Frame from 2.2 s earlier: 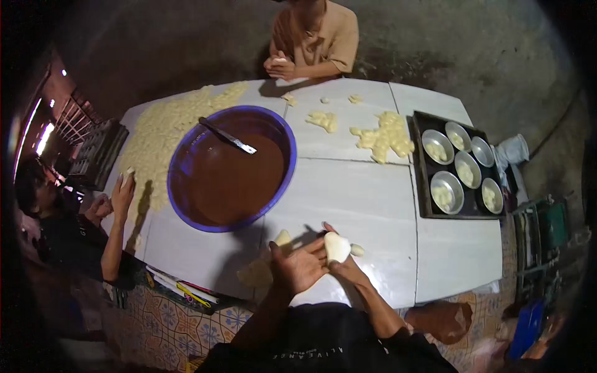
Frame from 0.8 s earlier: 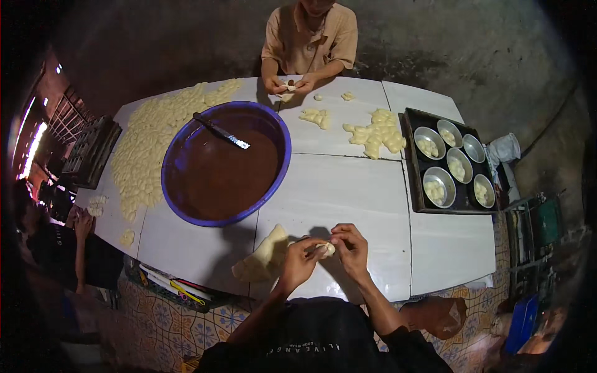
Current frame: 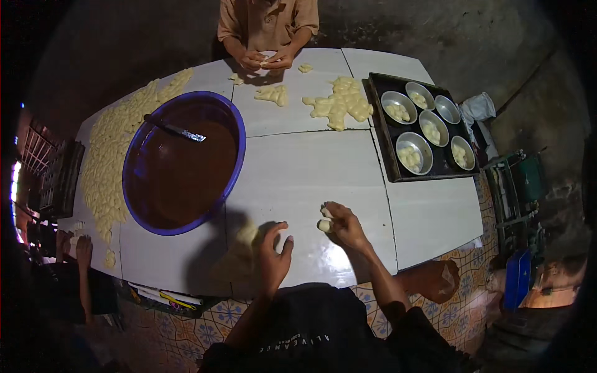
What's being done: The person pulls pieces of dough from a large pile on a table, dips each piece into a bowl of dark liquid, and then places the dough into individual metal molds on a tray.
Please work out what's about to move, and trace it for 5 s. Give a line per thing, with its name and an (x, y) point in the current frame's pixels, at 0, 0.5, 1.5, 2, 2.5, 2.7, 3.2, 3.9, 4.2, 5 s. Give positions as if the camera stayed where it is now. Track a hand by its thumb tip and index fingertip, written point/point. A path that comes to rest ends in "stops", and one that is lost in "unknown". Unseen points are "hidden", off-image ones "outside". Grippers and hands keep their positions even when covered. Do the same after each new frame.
main dough lump: (243, 244) (245, 246) (232, 258) (241, 253) (234, 258) (232, 259) (228, 264) (237, 266) (234, 269) (240, 262)
small pale dough piece: hidden hidden (265, 234) (251, 211) stops
small pale dough piece: hidden hidden hidden (257, 250) (274, 227) stops
small pale dough piece: hidden hidden hidden hidden hidden hidden (261, 202) (273, 198) stops
left hand: (296, 238)/(289, 221) (281, 257)/(266, 239) (266, 252)/(240, 236) (243, 261)/(229, 245) (243, 264)/(225, 250) (241, 266)/(232, 254) (240, 263)/(215, 255) (238, 260)/(210, 251) (237, 272)/(222, 257) (228, 259)/(236, 246)
right hand: (337, 222)/(330, 208) (252, 230)/(250, 224) (269, 225)/(272, 220) (264, 250)/(255, 240) (284, 226)/(278, 214) (249, 243)/(242, 235) (265, 211)/(255, 199) (298, 180)/(294, 171) (251, 261)/(244, 249) (262, 259)/(253, 236)

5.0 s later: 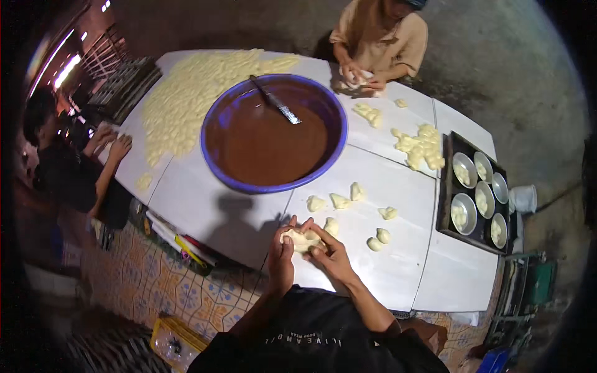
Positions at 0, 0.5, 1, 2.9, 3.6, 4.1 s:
main dough lump: (300, 240) (329, 243) (344, 242) (362, 260) (385, 228) (389, 228)
small pale dough piece: (387, 213) (387, 213) (387, 213) (387, 213) (387, 213) (352, 233)
small pale dough piece: hidden (370, 262) (381, 269) stops
left hand: (283, 234)/(293, 226) (326, 241)/(329, 220) (339, 244)/(340, 234) (361, 251)/(359, 219) (330, 231)/(331, 224) (345, 230)/(349, 227)
right hand: (312, 246)/(311, 224) (361, 259)/(368, 241) (346, 243)/(341, 222) (364, 245)/(355, 241) (391, 225)/(394, 213) (357, 230)/(354, 222)

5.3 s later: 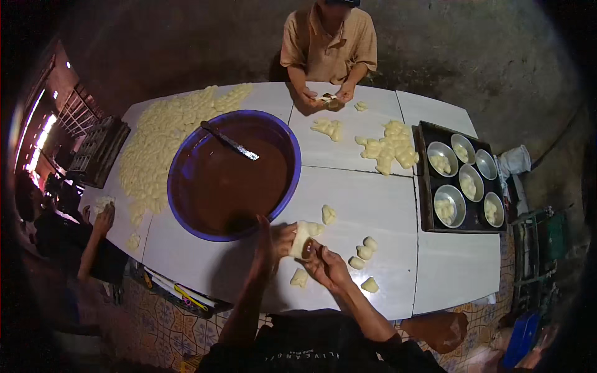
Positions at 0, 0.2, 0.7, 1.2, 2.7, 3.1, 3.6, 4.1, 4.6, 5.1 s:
small pale dough piece: (301, 242) (315, 250) (333, 270) (334, 285) hidden (348, 255) stops
small pale dough piece: (369, 285) (369, 285) (369, 285) hidden (337, 261) (267, 212) (311, 249) (326, 271) (347, 267) (357, 241)
left hand: (268, 212)/(291, 220) (297, 238)/(309, 238) (326, 266)/(330, 265) (326, 279)/(321, 255) (287, 245)/(331, 247) (264, 190)/(262, 198) (296, 238)/(309, 237) (325, 265)/(324, 263) (322, 268)/(308, 243) (276, 266)/(277, 262)
right hand: (322, 247)/(310, 239) (321, 252)/(322, 244) (333, 268)/(331, 258) (335, 283)/(325, 255) (327, 282)/(325, 241) (324, 273)/(334, 232) (323, 252)/(320, 246) (326, 269)/(325, 261) (347, 270)/(339, 262) (305, 280)/(299, 268)

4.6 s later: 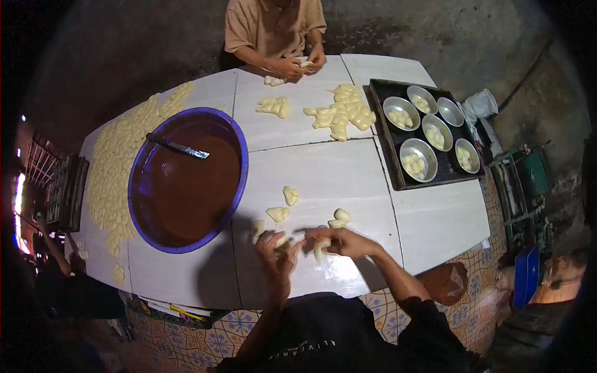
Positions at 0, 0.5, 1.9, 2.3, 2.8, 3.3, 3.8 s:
small pale dough piece: (321, 246) (325, 217) stops
small pale dough piece: (275, 270) (274, 271) (231, 201) (275, 231) (301, 243) (321, 275) (347, 228)
left hand: (294, 254)/(274, 232) (251, 262)/(251, 257) (229, 193)/(221, 191) (227, 220)/(269, 211) (297, 245)/(295, 239) (312, 264)/(303, 234) (294, 247)/(288, 231)
right hand: (321, 249)/(312, 243) (285, 268)/(275, 257) (297, 236)/(285, 209) (288, 228)/(281, 227) (304, 243)/(302, 233) (322, 265)/(313, 251) (357, 233)/(358, 220)

